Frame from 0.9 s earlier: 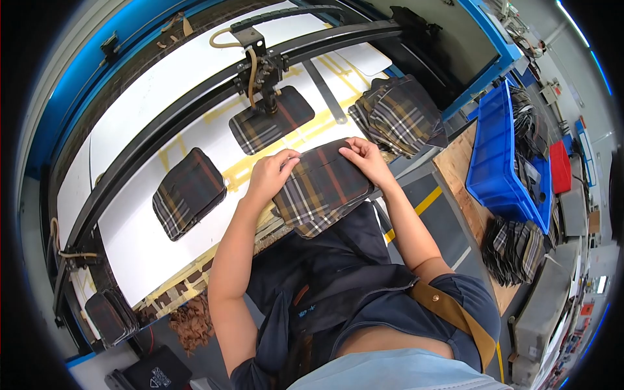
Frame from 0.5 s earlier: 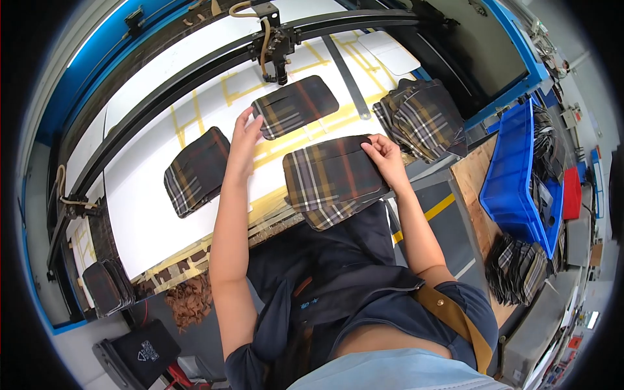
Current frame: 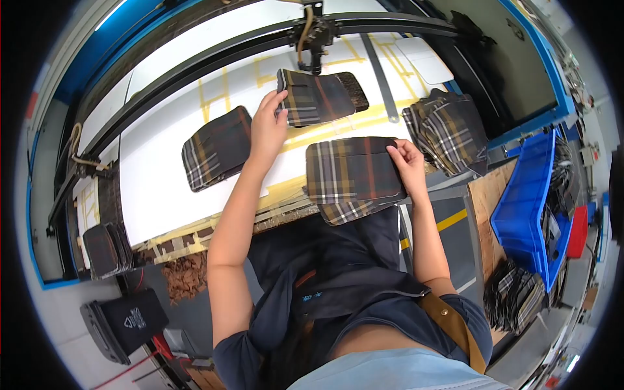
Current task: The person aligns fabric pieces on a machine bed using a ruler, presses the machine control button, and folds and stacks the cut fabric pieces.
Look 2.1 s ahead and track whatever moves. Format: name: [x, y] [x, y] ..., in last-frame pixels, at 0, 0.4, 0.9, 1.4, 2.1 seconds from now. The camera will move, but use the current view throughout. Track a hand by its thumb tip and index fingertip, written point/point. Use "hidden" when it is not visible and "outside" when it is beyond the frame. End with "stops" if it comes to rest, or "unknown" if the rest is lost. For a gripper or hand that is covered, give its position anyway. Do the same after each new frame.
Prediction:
dark plaid fabric piece: [317, 97] [215, 144] stops
dark plaid fabric piece: [353, 170] [351, 169] [336, 142] [320, 98] [316, 97]
steel ruler: [380, 76] [380, 76] [380, 76] [380, 76] [366, 63]
left hand: [285, 113]/[285, 95] [190, 171]/[183, 153] [268, 144]/[259, 122] [290, 106]/[288, 98] [318, 124]/[322, 117]
right hand: [389, 148]/[388, 146] [389, 147]/[388, 146] [378, 120]/[381, 122] [352, 85]/[353, 72] [378, 93]/[385, 89]

